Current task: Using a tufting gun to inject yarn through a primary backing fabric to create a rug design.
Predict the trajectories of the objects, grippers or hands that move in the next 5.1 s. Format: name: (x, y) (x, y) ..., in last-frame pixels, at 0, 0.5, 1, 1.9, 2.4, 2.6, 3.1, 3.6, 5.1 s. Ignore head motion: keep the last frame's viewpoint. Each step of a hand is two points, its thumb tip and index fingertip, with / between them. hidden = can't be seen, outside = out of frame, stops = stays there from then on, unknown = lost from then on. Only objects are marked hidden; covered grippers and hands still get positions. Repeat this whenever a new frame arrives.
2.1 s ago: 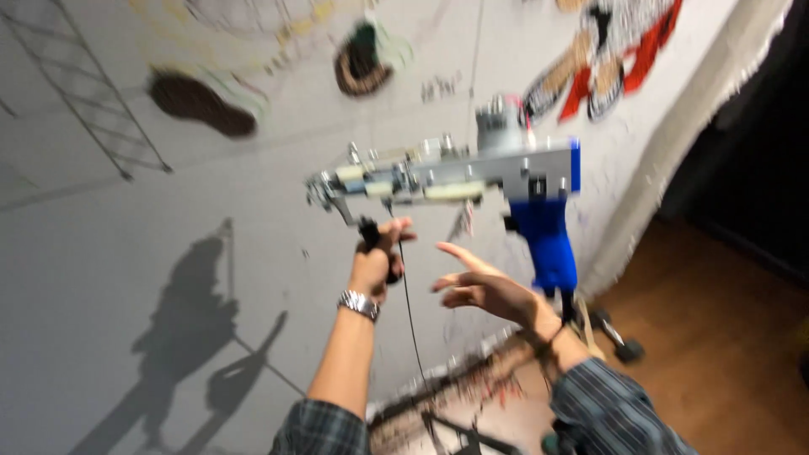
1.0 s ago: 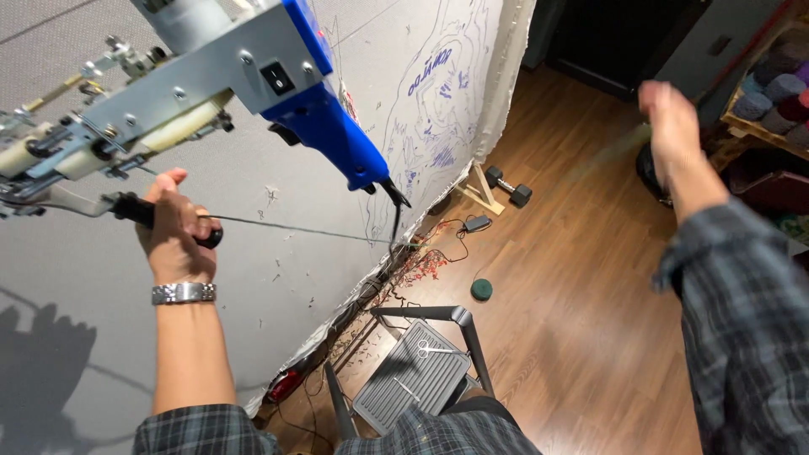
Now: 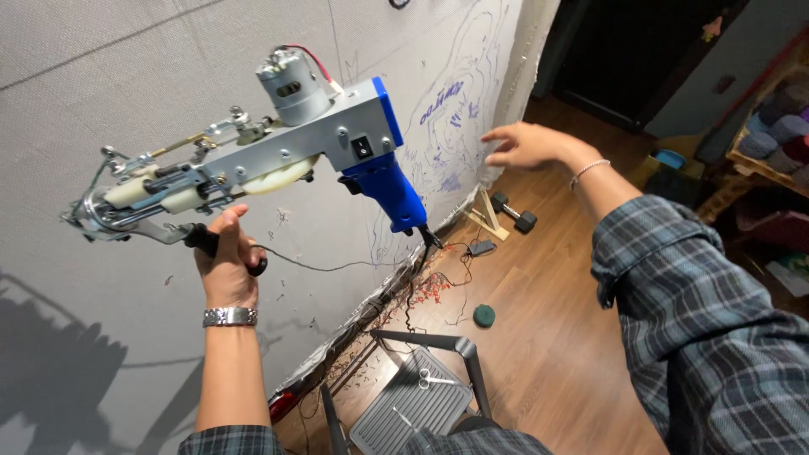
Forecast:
blue and silver tufting gun: (278, 154) (294, 153) (329, 157) (338, 162) (341, 124) (349, 95) outside outside outside
dark green yarn strand: (331, 268) (307, 279) (302, 298) (308, 321) (308, 301) (303, 281) (302, 183) (299, 182) (300, 166)
left hand: (232, 214)/(244, 211) (238, 217)/(250, 213) (257, 217)/(265, 213) (284, 223)/(284, 228) (272, 183)/(266, 182) (270, 155)/(264, 155) (279, 47)/(260, 53) (278, 50)/(261, 52) outside
right hand: (486, 161)/(479, 138) (395, 201)/(366, 190) (385, 159)/(366, 183) (392, 161)/(382, 195) (400, 127)/(389, 163) (407, 105)/(393, 138) (428, 14)/(414, 62) (418, 11)/(407, 60) (431, 33)/(416, 68)

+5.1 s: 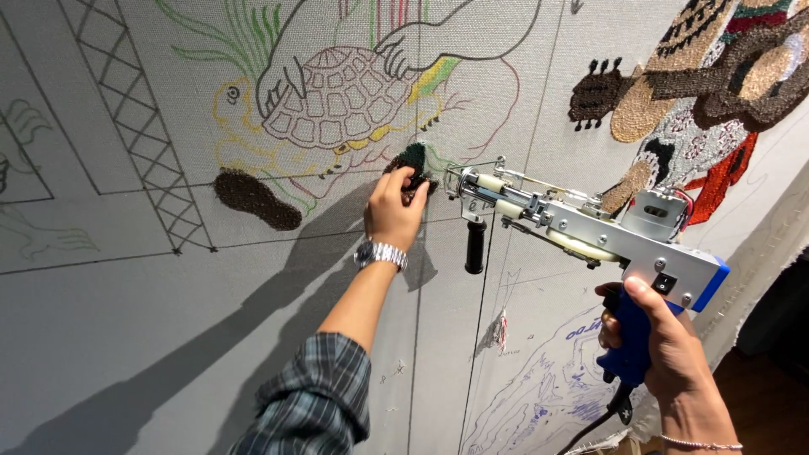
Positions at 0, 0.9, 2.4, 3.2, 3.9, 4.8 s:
blue and silver tufting gun: (592, 234) (582, 237) (564, 231) (517, 231) (526, 231) (537, 223)
dark green yarn strand: (475, 341) (475, 341) (469, 337) (457, 332) (461, 333) (469, 328)
left hand: (425, 185)/(412, 175) (482, 251)/(475, 247) (478, 237)/(473, 253) (450, 229)/(446, 242) (448, 224)/(447, 235) (452, 214)/(450, 229)
right hand: (628, 282)/(601, 296) (627, 282)/(598, 298) (602, 275)/(583, 290) (533, 285)/(534, 293) (536, 280)/(530, 295) (545, 271)/(541, 289)

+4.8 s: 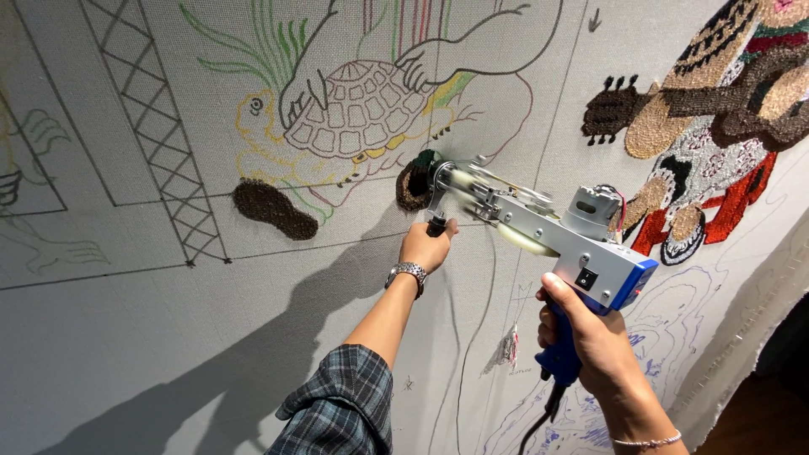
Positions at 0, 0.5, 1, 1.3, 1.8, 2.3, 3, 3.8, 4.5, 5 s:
blue and silver tufting gun: (541, 233) (542, 228) (542, 223) (542, 221) (544, 220) (555, 222) (600, 240) (571, 245) (529, 237) (529, 235)
dark green yarn strand: (473, 335) (464, 333) (475, 332) (466, 332) (459, 333) (462, 334) (491, 348) (480, 356) (463, 349) (472, 350)
left hand: (457, 222)/(455, 237) (459, 217)/(453, 234) (456, 212)/(455, 226) (456, 210)/(454, 224) (457, 209)/(455, 221) (465, 224)/(465, 223) (508, 244)/(504, 250) (493, 256)/(490, 264) (460, 238)/(457, 248) (459, 234)/(453, 249)
right hand: (549, 280)/(545, 297) (552, 276)/(547, 292) (553, 272)/(546, 289) (553, 271)/(546, 286) (555, 270)/(548, 288) (572, 275)/(549, 284) (633, 301)/(596, 301) (603, 303)/(577, 309) (544, 290)/(531, 300) (544, 288)/(533, 305)

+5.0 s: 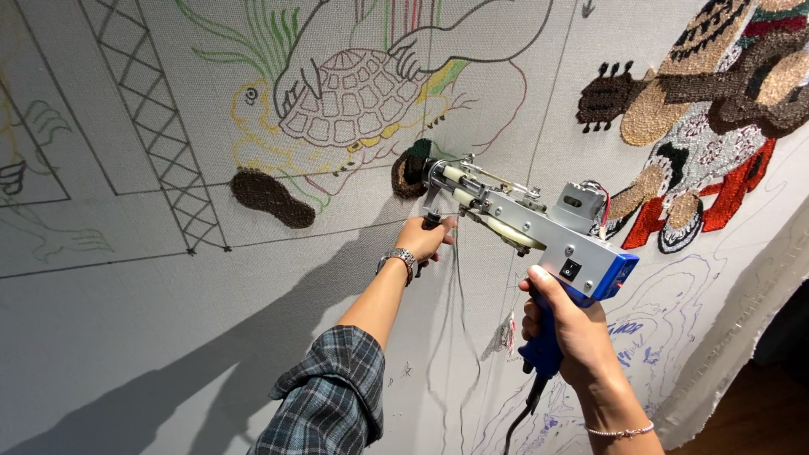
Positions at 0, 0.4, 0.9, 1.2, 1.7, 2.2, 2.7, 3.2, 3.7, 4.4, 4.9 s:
blue and silver tufting gun: (523, 221) (524, 219) (529, 218) (529, 218) (532, 217) (533, 214) (536, 211) (540, 211) (565, 221) (589, 242) (570, 247)
dark green yarn strand: (468, 335) (480, 334) (464, 332) (468, 331) (485, 330) (492, 328) (499, 325) (492, 324) (501, 324) (491, 337) (482, 342)
left hand: (455, 221)/(449, 236) (454, 218)/(449, 228) (453, 216)/(448, 228) (453, 214)/(447, 226) (452, 212)/(448, 226) (453, 208)/(447, 221) (452, 204)/(447, 216) (453, 200)/(454, 210) (466, 224)/(475, 209) (507, 239)/(500, 244) (497, 248)/(492, 256)
right hand: (536, 271)/(526, 289) (536, 270)/(527, 289) (539, 269)/(525, 286) (540, 268)/(525, 286) (541, 267)/(527, 285) (543, 265)/(529, 282) (546, 261)/(531, 280) (549, 263)/(534, 281) (586, 276)/(555, 282) (615, 299)/(584, 297) (600, 301)/(572, 302)

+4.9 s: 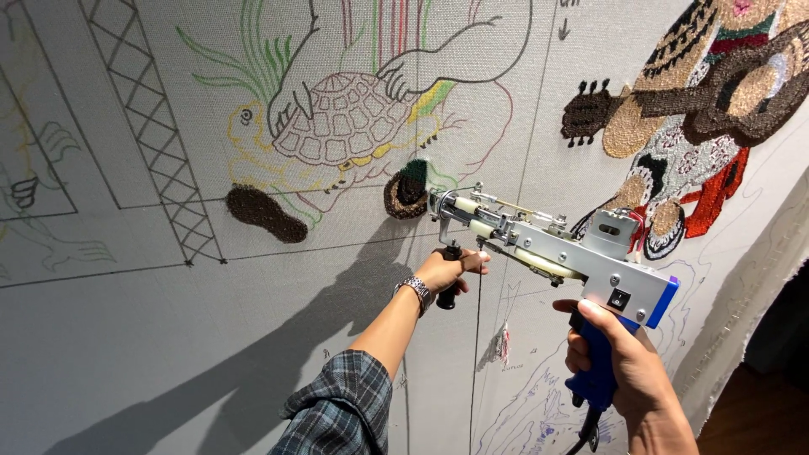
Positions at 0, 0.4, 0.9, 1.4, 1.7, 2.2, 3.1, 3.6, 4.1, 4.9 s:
blue and silver tufting gun: (556, 253) (546, 245) (509, 243) (506, 243) (506, 239) (510, 232) (515, 225) (515, 225) (518, 218) (563, 250)
dark green yarn strand: (475, 348) (472, 346) (462, 340) (464, 341) (468, 342) (483, 337) (486, 331) (484, 326) (491, 323) (487, 334)
left hand: (487, 255)/(483, 263) (479, 250)/(475, 259) (450, 236)/(445, 248) (440, 235)/(431, 252) (439, 234)/(431, 247) (440, 228)/(432, 244) (437, 221)/(433, 231) (435, 219)/(434, 228) (434, 213)/(433, 220) (472, 245)/(475, 229)
right hand: (585, 303)/(560, 306) (571, 297)/(549, 302) (518, 294)/(525, 304) (515, 290)/(515, 304) (516, 287)/(513, 301) (521, 282)/(514, 299) (524, 277)/(517, 293) (525, 278)/(516, 294) (527, 271)/(519, 287) (585, 306)/(548, 307)

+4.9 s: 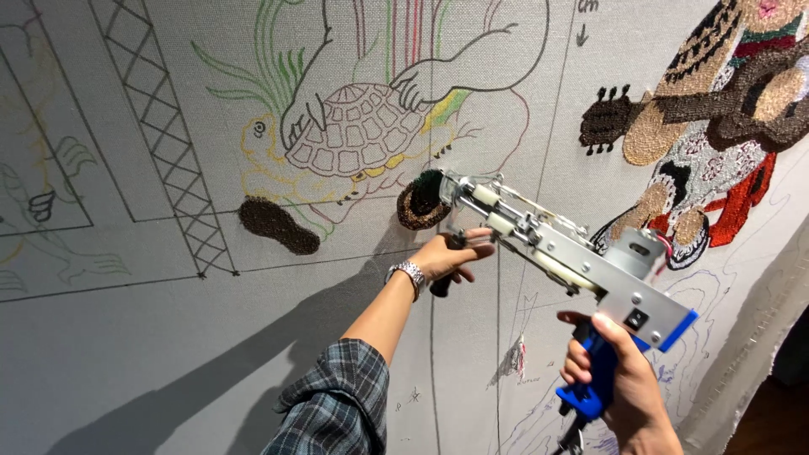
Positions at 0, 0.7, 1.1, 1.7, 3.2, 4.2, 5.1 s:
blue and silver tufting gun: (576, 259) (593, 285) (583, 291) (580, 288) (579, 279) (576, 278) (575, 259)
dark green yarn strand: (497, 344) (511, 366) (511, 366) (511, 366) (511, 366) (488, 364) (484, 353)
left hand: (483, 253)/(486, 236) (450, 215)/(437, 215) (435, 203)/(431, 202) (437, 200)/(431, 200) (440, 225)/(431, 227) (501, 276)/(492, 279) (501, 273)/(484, 276)
right hand: (599, 318)/(561, 317) (621, 347)/(583, 344) (614, 353)/(575, 350) (608, 350)/(570, 349) (611, 339)/(572, 338) (614, 334)/(575, 332) (610, 315)/(578, 317)

